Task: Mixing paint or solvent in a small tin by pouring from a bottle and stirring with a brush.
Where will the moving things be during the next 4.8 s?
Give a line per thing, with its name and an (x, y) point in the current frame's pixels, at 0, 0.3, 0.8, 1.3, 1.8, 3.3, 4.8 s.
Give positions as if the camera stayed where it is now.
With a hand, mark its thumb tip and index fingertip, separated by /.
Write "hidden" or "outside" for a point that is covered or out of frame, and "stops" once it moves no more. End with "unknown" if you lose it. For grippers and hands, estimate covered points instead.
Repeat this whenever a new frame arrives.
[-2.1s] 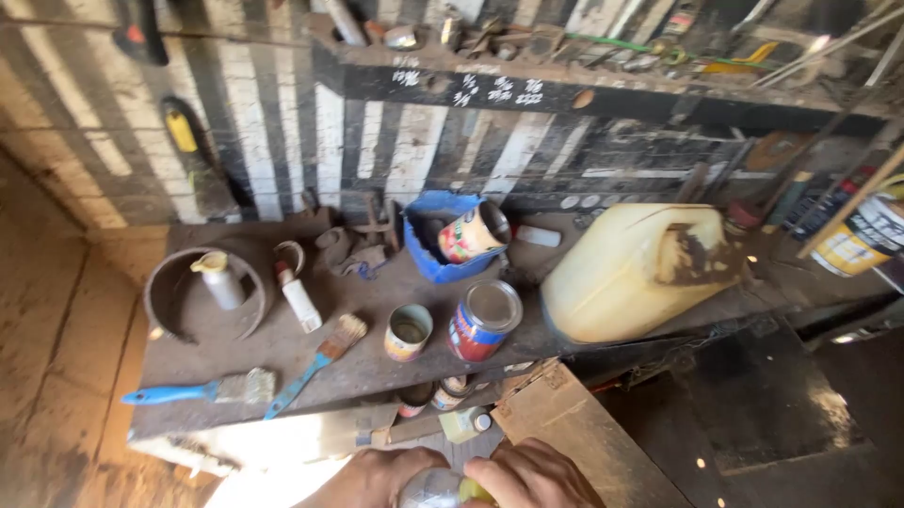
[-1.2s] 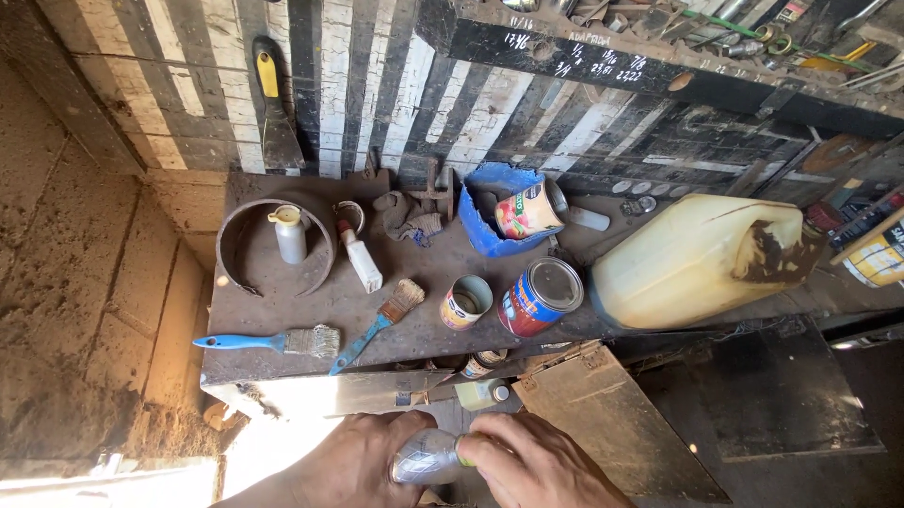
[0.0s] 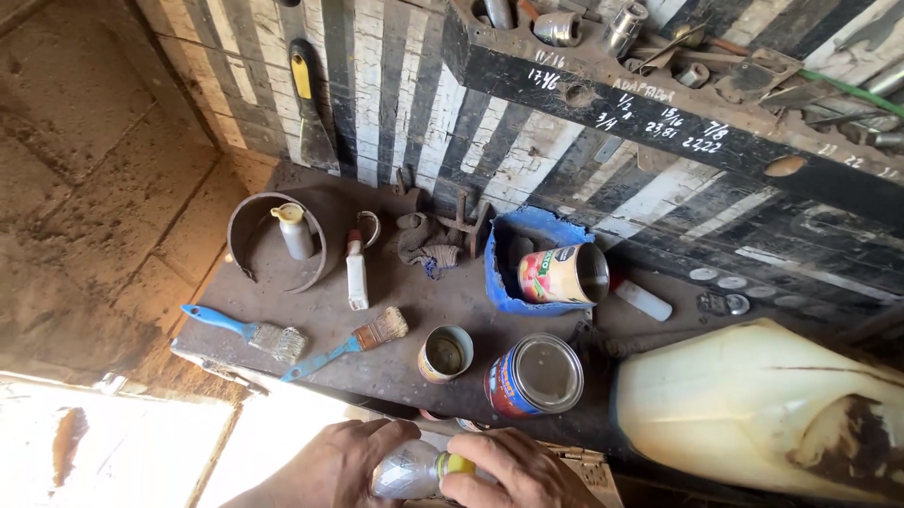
clear plastic bottle with yellow label: (405, 473) (418, 470) (427, 458) (417, 430) (394, 373) (326, 361) (326, 349)
yellow bottle cap: (458, 467) (471, 463) (484, 451) (551, 393) (548, 373) (559, 380) (557, 374)
left hand: (420, 501)/(420, 442) (437, 487)/(440, 440) (423, 485)/(444, 420) (413, 455)/(426, 407) (421, 372)/(392, 332) (376, 350)/(390, 324) (382, 347)/(397, 312)
right hand: (470, 492)/(446, 482) (476, 485)/(462, 473) (497, 453)/(478, 458) (557, 397)/(536, 403) (550, 380)/(544, 361) (555, 381)/(554, 366) (556, 379)/(553, 365)

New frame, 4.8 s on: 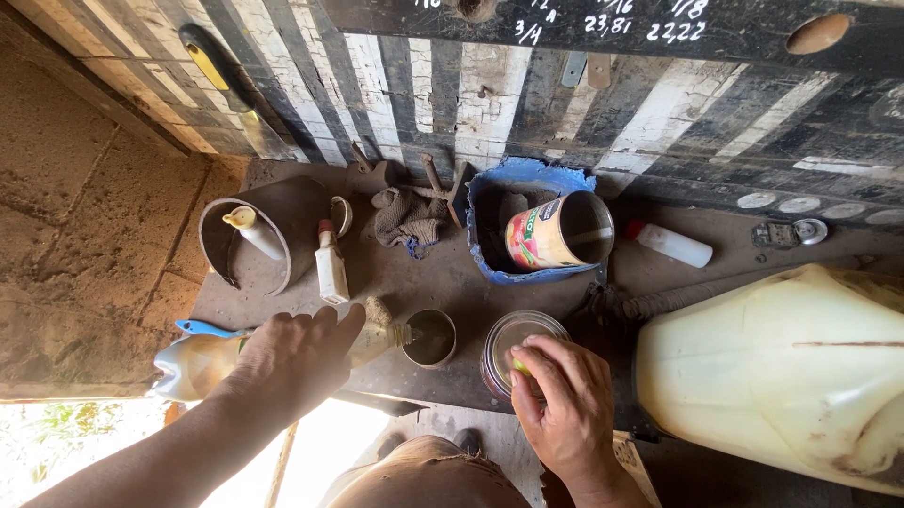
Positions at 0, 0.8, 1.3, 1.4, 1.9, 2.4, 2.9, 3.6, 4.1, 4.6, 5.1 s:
clear plastic bottle with yellow label: (275, 357) (274, 354) (300, 358) (321, 358) (325, 393) (301, 438) (245, 449) (271, 449) (313, 441) (354, 436) (388, 390)
yellow bottle cap: (518, 363) (517, 365) (518, 366) (518, 366) (509, 360) (232, 439) (162, 447) (192, 452) (280, 444) (326, 450) (349, 424)
left hand: (339, 346)/(357, 304) (338, 342)/(356, 304) (349, 348)/(351, 298) (354, 357)/(346, 305) (304, 420)/(306, 354) (242, 474)/(257, 398) (134, 495)/(176, 434) (178, 483)/(215, 411) (238, 474)/(277, 399) (297, 464)/(326, 400) (350, 433)/(358, 349)
right hand: (517, 369)/(514, 352) (518, 369)/(514, 352) (517, 369)/(513, 352) (514, 372)/(513, 354) (507, 374)/(504, 341) (237, 454)/(226, 432) (164, 462)/(149, 435) (183, 490)/(205, 425) (290, 479)/(270, 418) (329, 470)/(319, 418) (333, 466)/(347, 375)

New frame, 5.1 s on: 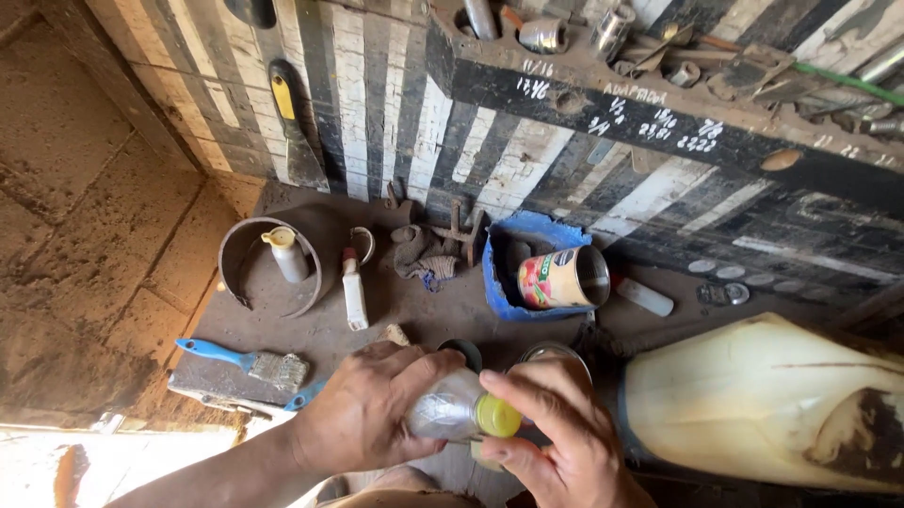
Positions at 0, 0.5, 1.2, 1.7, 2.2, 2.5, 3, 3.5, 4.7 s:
clear plastic bottle with yellow label: (441, 409) (454, 410) (443, 275) (435, 272) stops
yellow bottle cap: (499, 416) (518, 415) (458, 241) (450, 221) stops
worn blue-handled brush with brown bristles: (353, 367) (353, 367) (353, 367) (353, 367) (361, 365) (361, 360) (415, 371) hidden hidden
left hand: (451, 437)/(459, 361) (459, 438)/(475, 369) (457, 284)/(441, 239) (442, 295)/(398, 217) (350, 375)/(353, 356) (347, 371)/(352, 354) (390, 374)/(429, 349) (424, 384)/(420, 389) (435, 379)/(431, 385)
right hand: (492, 450)/(488, 376) (527, 448)/(490, 397) (466, 388)/(517, 317) (444, 394)/(495, 343) (438, 390)/(481, 343) (439, 387)/(480, 343) (442, 392)/(481, 347) (449, 396)/(478, 351) (450, 395)/(479, 349)

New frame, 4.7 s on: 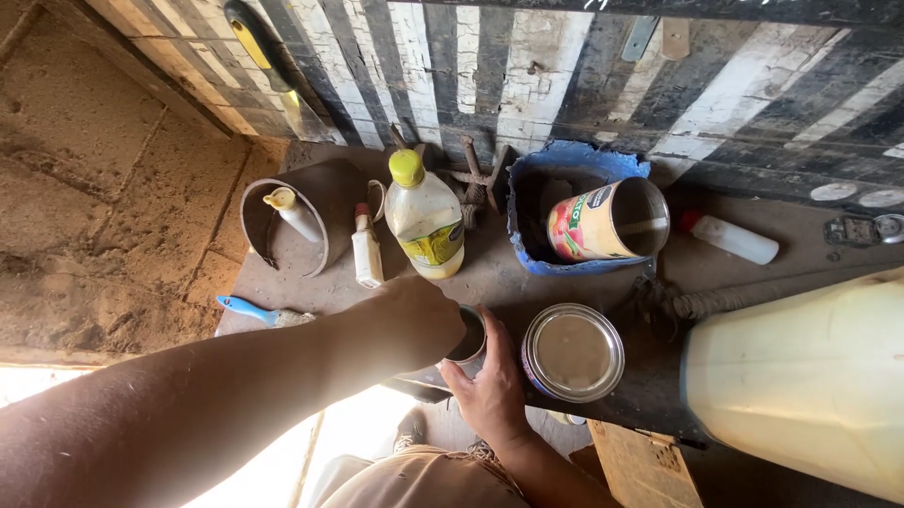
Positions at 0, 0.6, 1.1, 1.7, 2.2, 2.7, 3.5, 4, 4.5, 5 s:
left hand: (415, 345)/(406, 351) (427, 338)/(420, 340) (423, 365)/(425, 351) (437, 356)/(434, 358) (413, 362)/(416, 348) (447, 363)/(443, 360) (431, 381)/(421, 359) (435, 394)/(422, 355) (427, 382)/(413, 356) (417, 336)/(400, 341)

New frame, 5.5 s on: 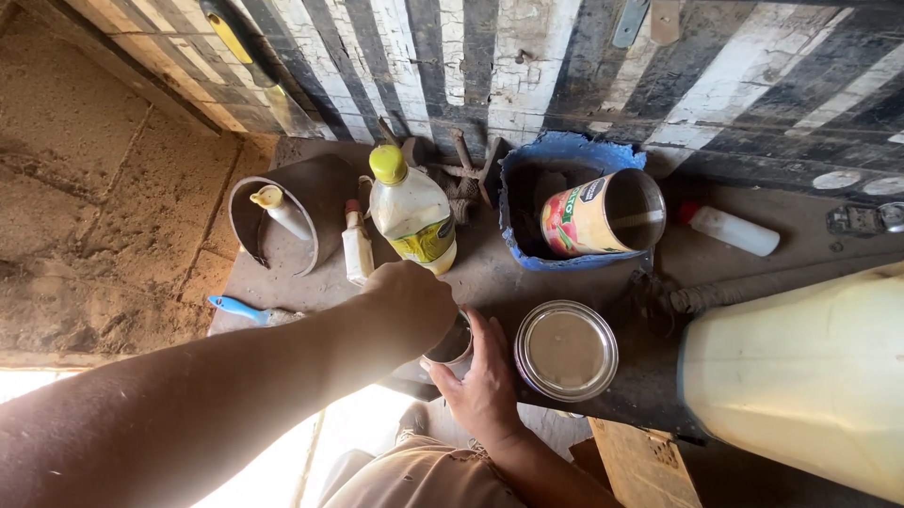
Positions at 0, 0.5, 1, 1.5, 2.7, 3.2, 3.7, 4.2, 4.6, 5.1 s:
left hand: (420, 337)/(418, 329) (428, 342)/(418, 339) (409, 383)/(407, 354) (412, 352)/(401, 350) (402, 352)/(396, 359) (419, 381)/(414, 364) (412, 367)/(400, 368) (414, 363)/(399, 364) (420, 340)/(415, 335) (429, 344)/(421, 345)

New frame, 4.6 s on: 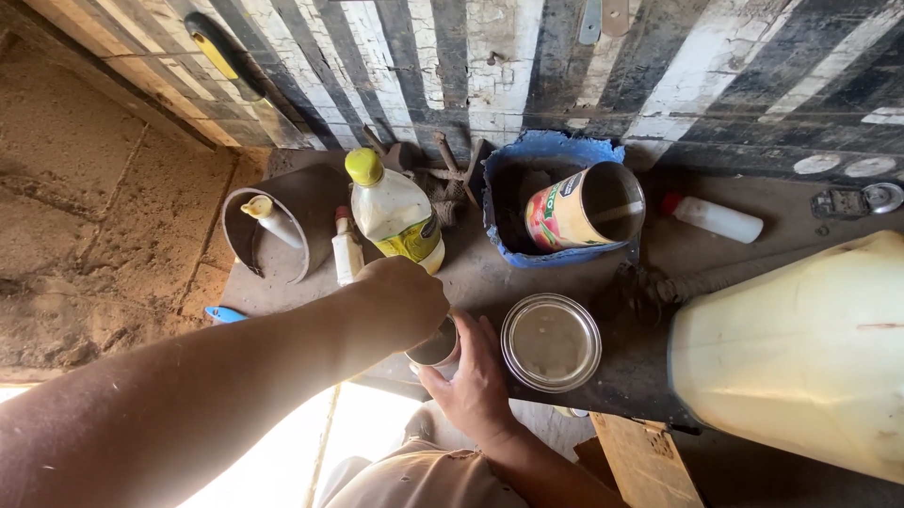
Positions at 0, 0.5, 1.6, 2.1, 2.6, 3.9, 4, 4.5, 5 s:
left hand: (407, 337)/(403, 333) (416, 341)/(409, 342) (411, 377)/(401, 363) (417, 361)/(409, 362) (413, 344)/(405, 349) (397, 359)/(386, 366) (390, 365)/(381, 368) (421, 379)/(418, 365) (421, 395)/(399, 362)

